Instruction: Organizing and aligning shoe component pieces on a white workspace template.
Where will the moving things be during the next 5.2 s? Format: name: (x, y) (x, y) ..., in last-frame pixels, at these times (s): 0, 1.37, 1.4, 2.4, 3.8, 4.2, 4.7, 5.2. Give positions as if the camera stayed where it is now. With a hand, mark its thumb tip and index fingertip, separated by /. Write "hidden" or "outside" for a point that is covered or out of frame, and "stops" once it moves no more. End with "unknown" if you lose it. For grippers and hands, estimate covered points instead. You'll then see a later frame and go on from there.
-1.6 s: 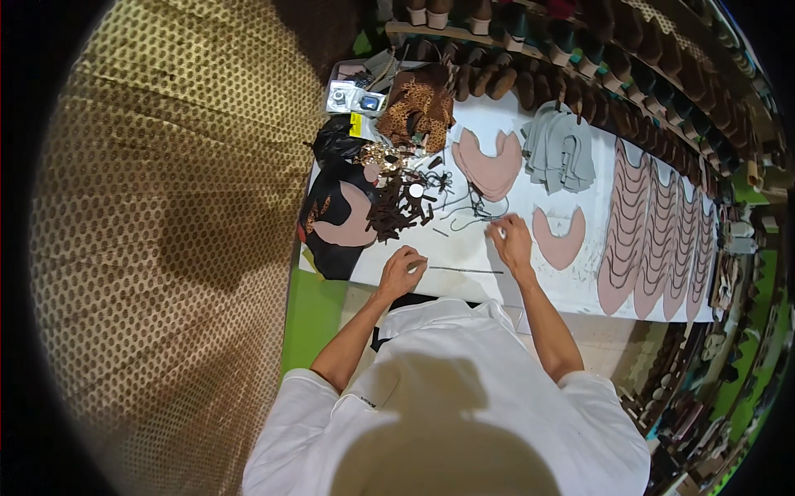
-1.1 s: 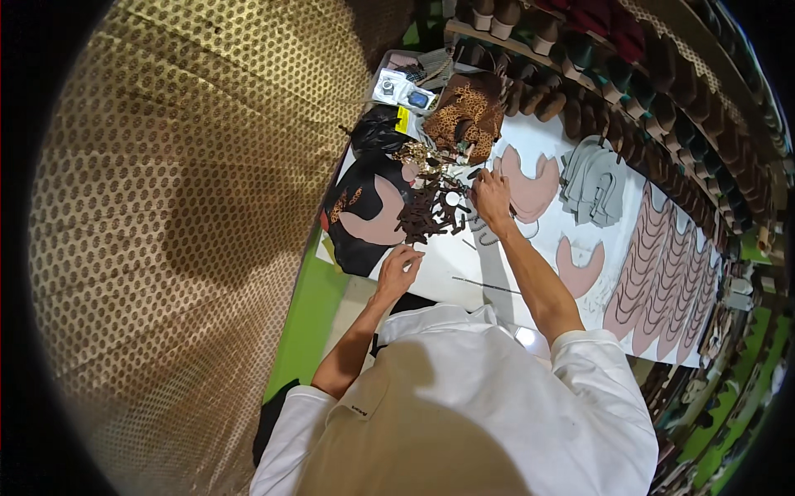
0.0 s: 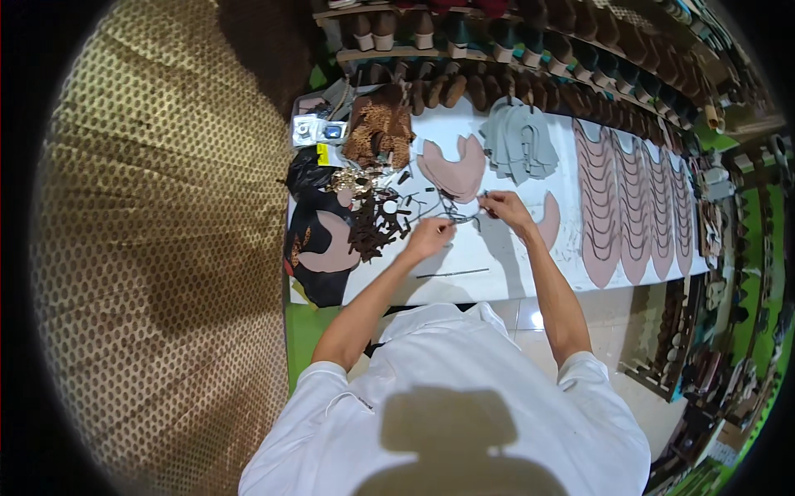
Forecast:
long dark cord: (467, 218) (412, 198) (411, 198) (440, 211) (458, 281) (457, 287) stops
left hand: (457, 230)/(455, 229) (355, 192)/(356, 193) (354, 190)/(356, 190) (421, 222)/(423, 223) (413, 287)/(411, 282) (410, 294)/(407, 289) (416, 282)/(414, 275) (413, 284)/(411, 279)
right hand: (481, 199)/(480, 206) (415, 200)/(423, 196) (414, 197)/(422, 194) (462, 206)/(461, 207) (505, 276)/(507, 275) (504, 284)/(504, 281) (492, 271)/(492, 266) (487, 274)/(490, 272)

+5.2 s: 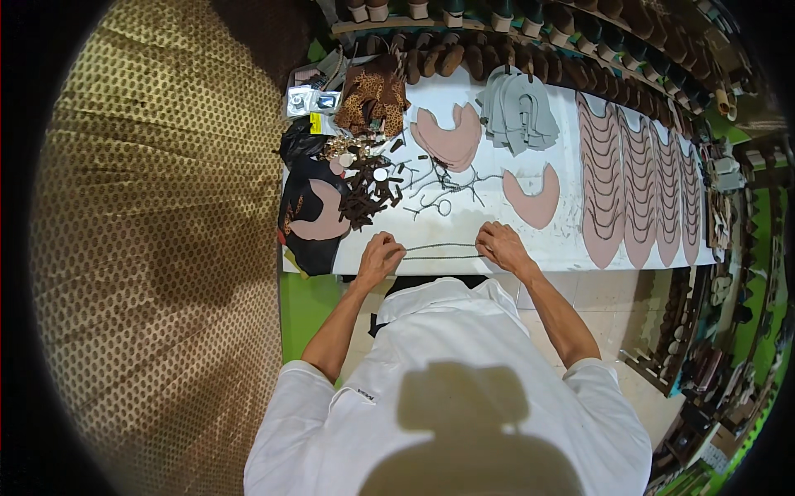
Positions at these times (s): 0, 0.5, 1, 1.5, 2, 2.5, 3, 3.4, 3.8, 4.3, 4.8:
tiny dark cord scrap: hidden hidden hidden (414, 217) (410, 213) (408, 219) (465, 229) (488, 248) stops
left hand: (404, 254)/(401, 249) (403, 259)/(402, 252) (400, 258)/(400, 253) (406, 215)/(405, 210) (407, 215)/(404, 212) (403, 223)/(402, 219) (462, 233)/(461, 226) (447, 237)/(450, 231) (422, 222)/(419, 216) (415, 207)/(413, 202) (424, 218)/(422, 212)
right hand: (481, 245)/(484, 243) (482, 249)/(484, 247) (487, 245)/(487, 243) (483, 226)/(483, 224) (430, 217)/(430, 211) (448, 209)/(450, 206) (472, 232)/(474, 230) (493, 251)/(494, 249) (490, 242)/(492, 237) (442, 205)/(438, 206) (426, 216)/(425, 205)

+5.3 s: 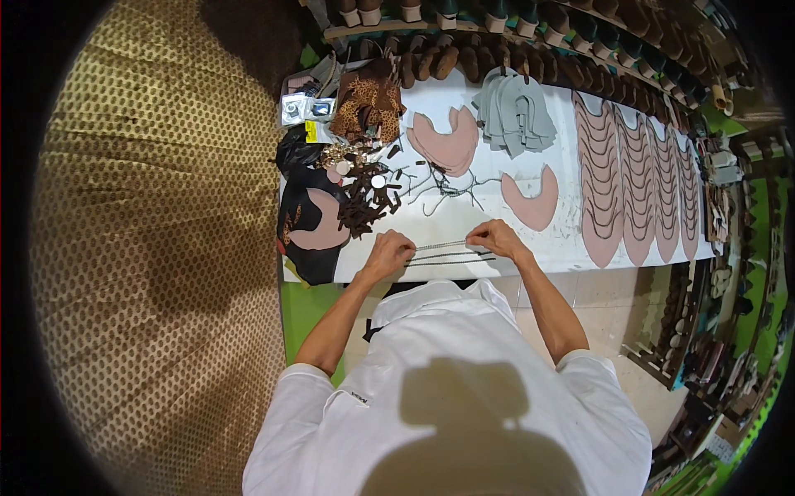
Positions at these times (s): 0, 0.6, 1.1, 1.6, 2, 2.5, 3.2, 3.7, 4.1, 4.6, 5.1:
left hand: (414, 251)/(413, 248) (403, 256)/(406, 249) (399, 265)/(407, 258) (393, 270)/(406, 262) (393, 263)/(402, 255) (400, 253)/(405, 246) (404, 255)/(405, 245) (409, 257)/(406, 250) (402, 261)/(402, 255) (397, 258)/(399, 250) (383, 257)/(384, 250)
right hand: (468, 242)/(468, 238) (483, 251)/(484, 247) (487, 252)/(485, 248) (494, 243)/(491, 237) (490, 242)/(489, 237) (478, 247)/(480, 244) (474, 248)/(476, 245) (489, 239)/(491, 238) (483, 247)/(486, 245) (491, 232)/(493, 227) (431, 192)/(429, 188)

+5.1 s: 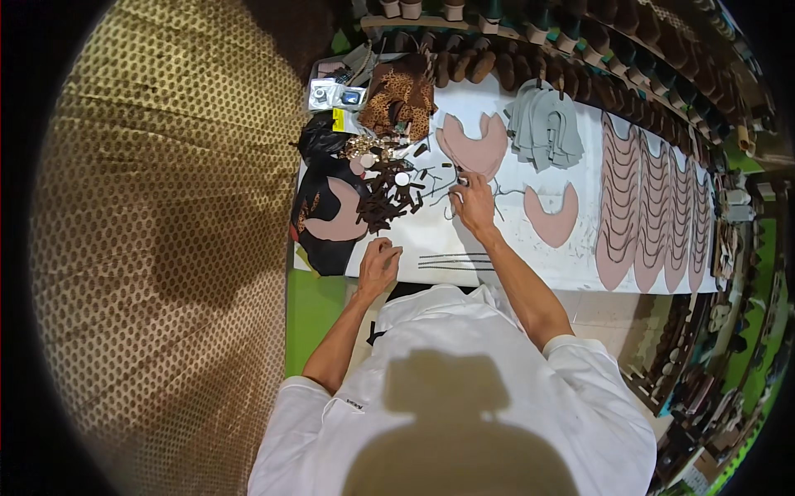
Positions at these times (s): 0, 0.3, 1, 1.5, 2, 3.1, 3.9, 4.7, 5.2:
medium dark cord: (447, 213) (447, 213) (447, 213) (455, 211) (458, 221) (452, 244) stops
short dark cord: hidden hidden hidden hidden hidden (498, 208) (499, 209) (497, 226) (498, 228)
left hand: (398, 255)/(400, 247) (387, 263)/(389, 255) (412, 249)/(415, 242) (443, 225)/(446, 218) (454, 224)/(453, 218) (420, 248)/(419, 241) (412, 244)/(414, 239) (422, 238)/(424, 232) (479, 228)/(481, 224)
right hand: (453, 196)/(452, 191) (443, 182)/(443, 179) (511, 247)/(512, 244) (516, 257)/(514, 254) (456, 231)/(455, 216) (479, 245)/(480, 244) (501, 208)/(506, 207) (513, 239)/(513, 231) (514, 233)/(517, 229)

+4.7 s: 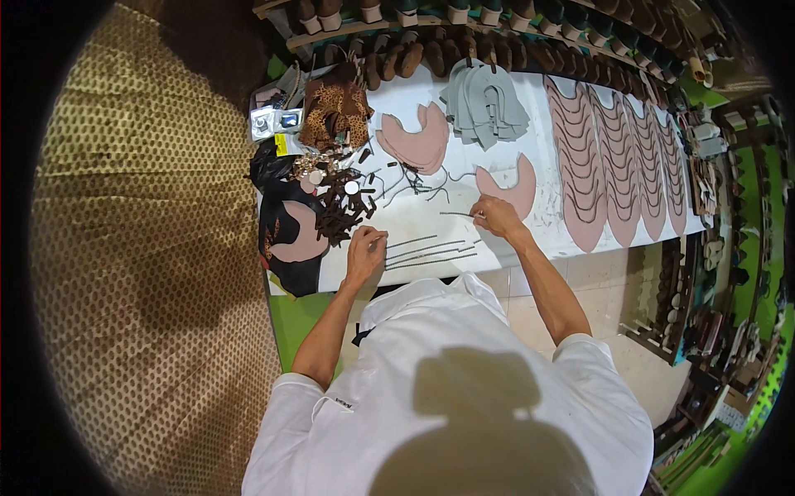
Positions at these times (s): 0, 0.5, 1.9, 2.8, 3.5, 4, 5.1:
short dark cord: (457, 213) (458, 214) (454, 234) stops
medium dark cord: hidden hidden hidden (409, 195) (396, 229) (388, 231) (411, 234)
left hand: (385, 241)/(386, 234) (439, 219)/(440, 214) (439, 240)/(436, 236) (409, 209)/(406, 184) (389, 241)/(387, 227) (372, 245)/(367, 233) (385, 246)/(383, 237)
right hand: (476, 222)/(474, 215) (475, 217)/(478, 212) (473, 223)/(478, 219) (415, 196)/(414, 196) (408, 228)/(409, 225) (414, 224)/(413, 221) (442, 222)/(442, 218)

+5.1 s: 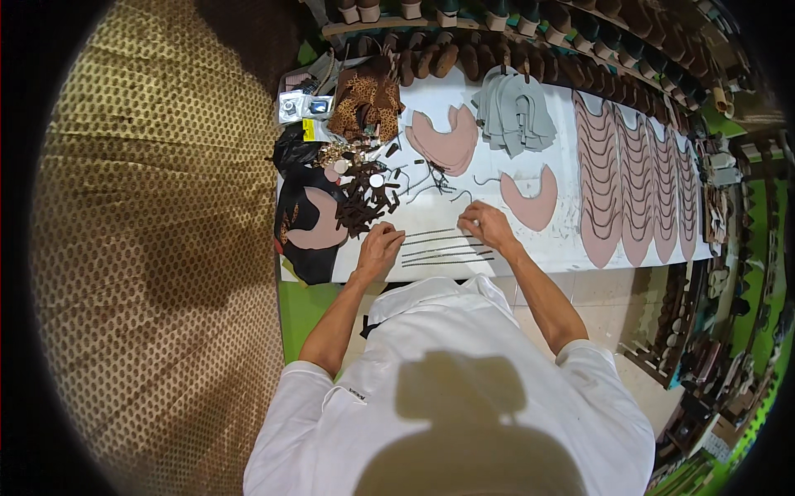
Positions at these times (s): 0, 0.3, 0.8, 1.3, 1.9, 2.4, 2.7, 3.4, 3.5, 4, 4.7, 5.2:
short curved dark cord: (463, 193) (464, 193) (464, 219) (452, 228) (464, 227) (461, 229) (468, 229) stops
left hand: (403, 241)/(402, 233) (399, 233)/(401, 228) (417, 233)/(422, 227) (431, 231)/(437, 223) (440, 241)/(454, 232) (440, 243)/(454, 233) (440, 245)/(455, 233) (443, 242)/(455, 234) (442, 242)/(453, 235) (413, 232)/(420, 223) (396, 211)/(392, 188) (418, 206)/(422, 200)
right hand: (463, 224)/(463, 220) (467, 195)/(468, 188) (475, 221)/(475, 218) (468, 228)/(466, 225) (474, 225)/(474, 222) (470, 227)/(475, 222) (480, 231)/(487, 228) (492, 230)/(493, 226) (491, 229)/(492, 225) (460, 201)/(460, 197) (417, 187)/(420, 184) (433, 202)/(429, 199)

